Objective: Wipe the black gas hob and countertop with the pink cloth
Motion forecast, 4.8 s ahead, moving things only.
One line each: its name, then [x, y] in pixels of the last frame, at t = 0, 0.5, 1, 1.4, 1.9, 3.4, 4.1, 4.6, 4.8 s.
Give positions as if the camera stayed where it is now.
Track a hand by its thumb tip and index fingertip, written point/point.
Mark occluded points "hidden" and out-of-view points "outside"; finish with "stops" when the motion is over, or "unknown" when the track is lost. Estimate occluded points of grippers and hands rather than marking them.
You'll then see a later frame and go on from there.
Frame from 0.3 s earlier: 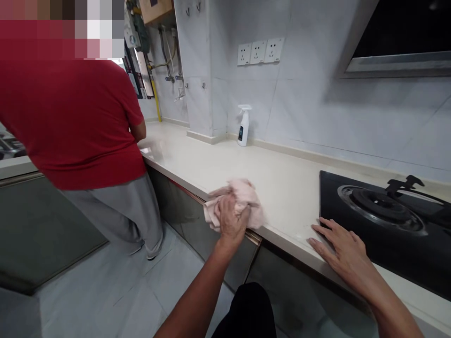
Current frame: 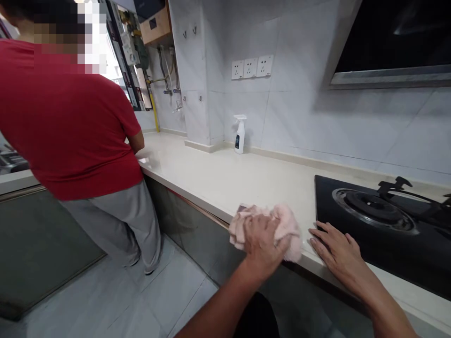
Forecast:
pink cloth: [266, 230] [246, 217] [269, 225] [283, 233] [230, 202] [282, 233] [427, 307] [283, 237] [302, 246]
left hand: [288, 237]/[281, 222] [250, 210]/[249, 207] [301, 236]/[294, 210] [300, 240]/[302, 220] [245, 204]/[241, 191] [262, 200]/[258, 198] [265, 208]/[259, 200] [263, 205]/[260, 203] [262, 205]/[258, 203]
right hand: [313, 241]/[308, 233] [310, 241]/[303, 231] [317, 237]/[306, 225] [321, 234]/[313, 226] [317, 234]/[310, 225] [277, 237]/[280, 224] [435, 307]/[431, 300] [273, 244]/[279, 228] [307, 265]/[311, 247]

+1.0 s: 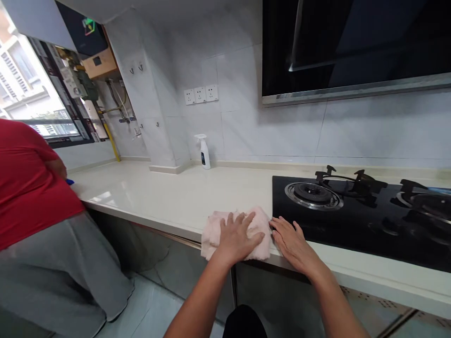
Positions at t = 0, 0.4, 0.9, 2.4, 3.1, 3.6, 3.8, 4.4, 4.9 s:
pink cloth: [236, 235] [247, 239] [199, 222] [246, 239] [356, 268] [248, 242] [264, 247] [328, 263] [320, 259]
left hand: [263, 237]/[256, 215] [261, 241]/[261, 222] [213, 220]/[209, 208] [227, 212]/[226, 210] [232, 219]/[227, 213] [229, 217]/[228, 216] [228, 217]/[227, 215] [262, 224]/[259, 216] [274, 229]/[271, 221]
right hand: [275, 234]/[268, 225] [278, 230]/[274, 225] [274, 231]/[271, 224] [241, 244]/[244, 231] [358, 266]/[359, 260] [240, 252]/[243, 235] [271, 263]/[271, 245] [324, 266]/[331, 251] [329, 273]/[333, 258]

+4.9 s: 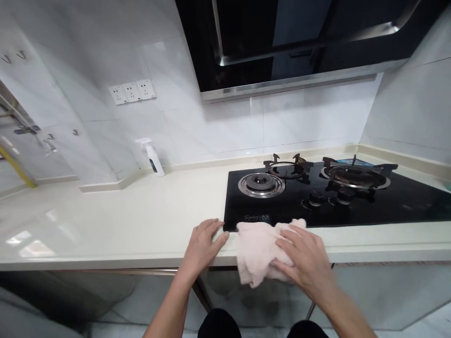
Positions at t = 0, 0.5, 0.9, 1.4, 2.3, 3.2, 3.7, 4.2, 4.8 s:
pink cloth: [266, 250] [380, 239] [267, 249] [325, 250] [285, 222] [273, 203] [250, 233] [336, 233] [240, 238]
right hand: [274, 260]/[276, 245] [385, 227]/[384, 227] [260, 248]/[267, 243] [335, 239]/[334, 240] [264, 225]/[276, 208] [256, 203]/[267, 192] [244, 242]/[241, 225] [323, 235]/[330, 222] [234, 255]/[230, 228]

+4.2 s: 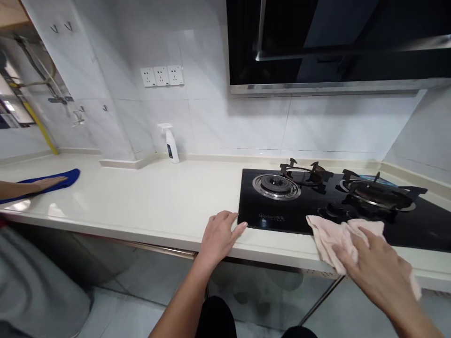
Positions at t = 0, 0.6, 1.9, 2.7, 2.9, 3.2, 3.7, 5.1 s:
pink cloth: [352, 246] [254, 233] [261, 209] [259, 205] [276, 218] [267, 203] [240, 189] [226, 196]
left hand: [244, 223]/[239, 217] [235, 218]/[236, 214] [269, 199]/[266, 197] [280, 215]/[277, 202] [303, 231]/[302, 217] [288, 204]/[284, 194] [251, 184]/[246, 177] [233, 192]/[233, 187]
right hand: [339, 245]/[345, 234] [247, 248]/[244, 222] [301, 232]/[300, 220] [318, 222]/[307, 214] [319, 221]/[312, 213] [315, 225]/[308, 219] [311, 223]/[303, 219] [309, 228]/[305, 223]

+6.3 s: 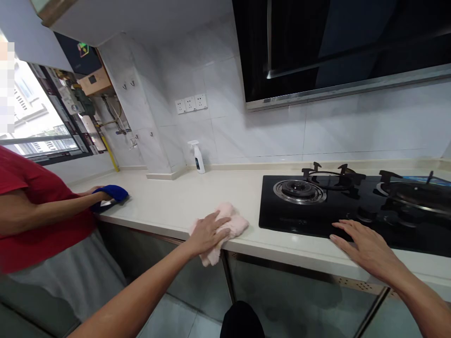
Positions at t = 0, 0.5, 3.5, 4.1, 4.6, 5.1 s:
pink cloth: [220, 231] [201, 206] [234, 224] [234, 224] [232, 227] [227, 235]
left hand: [226, 231]/[230, 220] [214, 201]/[210, 195] [213, 287]/[252, 268] [271, 311]/[290, 318] [228, 216]/[233, 209] [233, 253]/[233, 223]

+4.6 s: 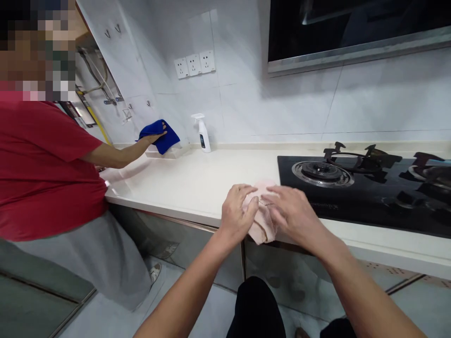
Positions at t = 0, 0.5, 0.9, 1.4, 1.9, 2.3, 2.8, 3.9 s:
pink cloth: [262, 212] [250, 219] [224, 212] [309, 228] [337, 235] [247, 224] [214, 205] [233, 162]
left hand: [256, 199]/[260, 192] [256, 237]/[252, 206] [215, 209]/[216, 203] [324, 239]/[317, 228] [366, 252]/[348, 235] [246, 212]/[246, 209] [218, 215]/[213, 200] [242, 160]/[232, 156]
right hand: [253, 215]/[253, 202] [243, 219]/[241, 211] [217, 224]/[220, 209] [335, 250]/[323, 231] [367, 253]/[353, 235] [280, 240]/[272, 223] [318, 214]/[311, 205] unknown

